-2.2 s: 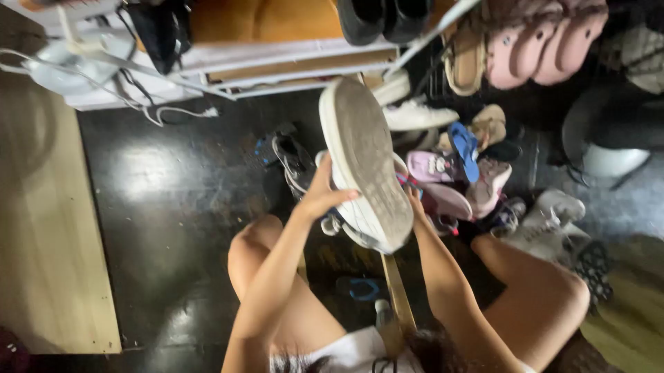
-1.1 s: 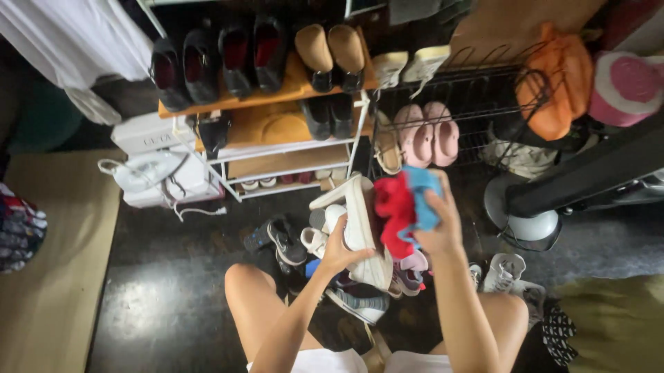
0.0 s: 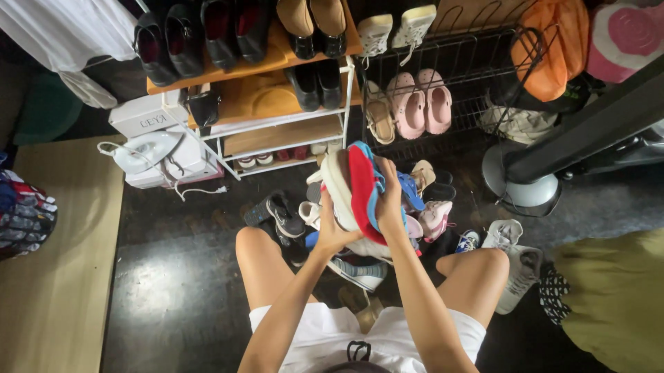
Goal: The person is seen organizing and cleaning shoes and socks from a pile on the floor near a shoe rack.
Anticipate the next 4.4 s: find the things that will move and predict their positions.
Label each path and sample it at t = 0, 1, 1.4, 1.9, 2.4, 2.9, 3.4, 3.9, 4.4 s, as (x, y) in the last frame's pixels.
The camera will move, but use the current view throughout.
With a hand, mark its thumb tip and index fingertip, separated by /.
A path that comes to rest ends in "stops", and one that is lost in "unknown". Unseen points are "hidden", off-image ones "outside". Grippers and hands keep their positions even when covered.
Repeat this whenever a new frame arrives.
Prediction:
white sneaker: (341, 199) (353, 211) (348, 209) (320, 180) (333, 183) (361, 186) (369, 192) (360, 174) (354, 189)
red and blue cloth: (366, 190) (379, 169) (340, 175) (374, 230) (389, 191) (394, 168) (413, 172) (452, 169) (427, 144)
left hand: (370, 230)/(339, 179) (370, 229)/(337, 184) (365, 225)/(335, 179) (340, 206)/(301, 169) (350, 210)/(316, 168) (323, 201)/(307, 180) (318, 194)/(350, 194) (328, 195)/(337, 187) (354, 208)/(357, 204)
right hand: (372, 185)/(371, 158) (382, 163)/(380, 144) (366, 180)/(367, 177) (374, 231)/(373, 215) (389, 202)/(395, 180) (392, 176)/(392, 154) (414, 175)/(411, 159) (416, 189)/(423, 175) (393, 163)/(411, 141)

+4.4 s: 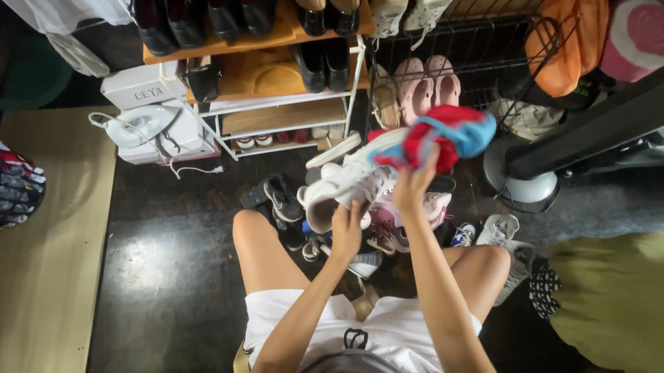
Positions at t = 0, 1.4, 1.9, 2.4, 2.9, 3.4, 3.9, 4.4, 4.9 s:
white sneaker: (358, 181) (367, 181) (348, 170) (339, 168) (320, 163) (340, 161) (354, 165) (352, 161) (342, 158)
red and blue cloth: (438, 140) (391, 209) (391, 179) (399, 201) (384, 203) (392, 193) (399, 209) (383, 227) (398, 205)
left hand: (356, 201)/(359, 196) (337, 185)/(358, 169) (322, 170)/(351, 161) (316, 169)/(344, 159) (333, 171)/(318, 167) (352, 173)/(320, 168) (356, 175)/(338, 163) (348, 180)/(336, 157) (350, 177)/(311, 154)
right hand: (400, 157)/(421, 135) (389, 198)/(393, 178) (386, 187)/(392, 176) (413, 188)/(418, 184) (350, 212)/(349, 187) (418, 180)/(417, 172) (415, 180)/(412, 177) (439, 177)/(421, 165) (415, 187)/(400, 177)

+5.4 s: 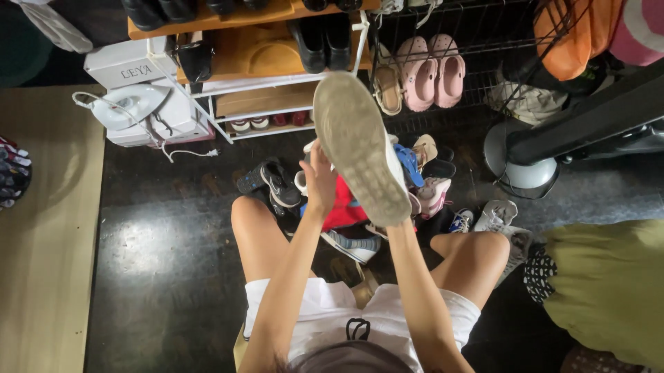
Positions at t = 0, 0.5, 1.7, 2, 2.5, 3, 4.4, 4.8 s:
white sneaker: (363, 150) (337, 156) (328, 146) (331, 153) (345, 160) (359, 153) (378, 146) (360, 151)
red and blue cloth: (342, 207) (327, 217) (397, 193) (415, 218) (406, 249) stops
left hand: (301, 162)/(323, 135) (281, 133)/(315, 113) (290, 129)/(277, 106) (297, 120)/(285, 110) (311, 119)/(302, 116) (330, 136)/(328, 126) (376, 193)/(349, 152) (352, 197)/(331, 159)
right hand: (400, 166)/(374, 150) (384, 183)/(352, 168) (416, 181)/(409, 184) (412, 160)/(417, 162) (369, 199)/(389, 154) (395, 189)/(395, 167) (408, 186)/(380, 177) (401, 184)/(392, 178)

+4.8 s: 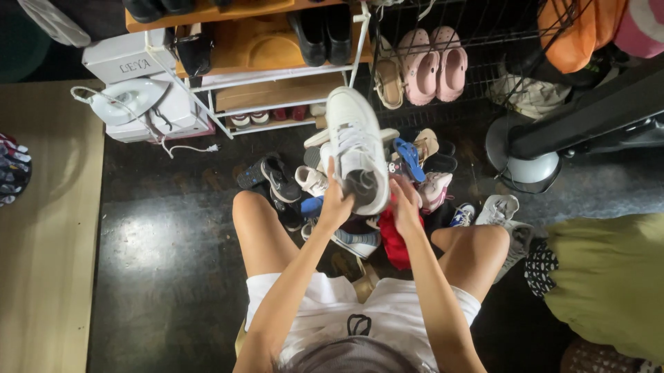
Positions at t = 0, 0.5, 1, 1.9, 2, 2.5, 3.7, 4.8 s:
white sneaker: (357, 148) (356, 149) (351, 148) (352, 146) (356, 145) (369, 146) (381, 161) (368, 161)
left hand: (349, 195)/(327, 157) (345, 196)/(321, 156) (337, 192)/(311, 156) (340, 191)/(316, 156) (342, 191)/(319, 158) (359, 191)/(344, 165) (262, 140)/(262, 143) (357, 203)/(346, 169)
right hand: (398, 181)/(389, 176) (376, 167)/(379, 165) (469, 127)/(462, 136) (370, 190)/(390, 173) (367, 186)/(383, 176) (385, 180)/(390, 164) (395, 181)/(401, 177) (382, 182)/(396, 169)

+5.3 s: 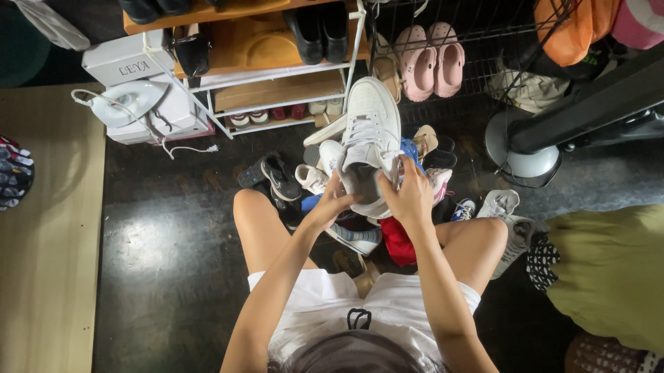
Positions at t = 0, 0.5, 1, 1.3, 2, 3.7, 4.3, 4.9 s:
white sneaker: (370, 145) (372, 163) (367, 166) (357, 152) (304, 64) (274, 40) stops
left hand: (357, 199)/(347, 162) (357, 192)/(352, 171) (356, 193)/(349, 171) (352, 188)/(337, 164) (309, 118)/(291, 97) (316, 166)/(316, 156) (322, 191)/(321, 186) (322, 190)/(321, 187)
right hand: (380, 174)/(400, 155) (385, 170)/(398, 170) (380, 174)/(392, 171) (374, 177)/(387, 150) (317, 118)/(323, 105) (319, 156)/(296, 162) (343, 199)/(337, 184) (338, 194)/(338, 190)

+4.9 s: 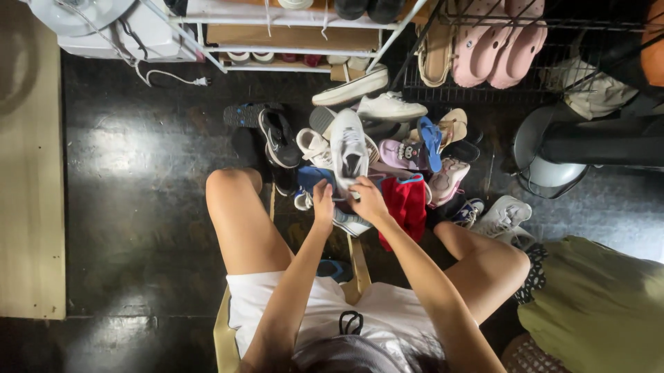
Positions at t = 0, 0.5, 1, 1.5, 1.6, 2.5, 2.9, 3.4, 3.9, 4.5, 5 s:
red and blue cloth: (405, 209) (405, 209) (415, 210) (425, 195) (442, 190) (423, 176) (420, 195) (416, 184) (392, 251) (497, 176) (405, 188)
white sneaker: (350, 153) (364, 172) (384, 151) (385, 148) (388, 149) (405, 162) (375, 129) (403, 144) (400, 170) (410, 208) (379, 133)
left hand: (331, 185)/(329, 179) (330, 163)/(361, 163) (372, 164)/(376, 156) (389, 168)/(366, 148) (393, 170)/(366, 148) (401, 206)/(387, 157) (382, 152)/(364, 128) (418, 168)/(385, 142) (355, 160)/(382, 132) (420, 177)/(410, 146) (367, 131)/(367, 121)
right hand: (349, 199)/(350, 192) (382, 244)/(379, 226) (408, 195)/(428, 172) (439, 183)/(441, 182) (466, 188)/(467, 187) (440, 129)/(433, 111) (474, 184)/(461, 164) (455, 159)/(454, 155) (477, 188)/(465, 176) (488, 192)/(516, 178) (411, 222)/(422, 214)

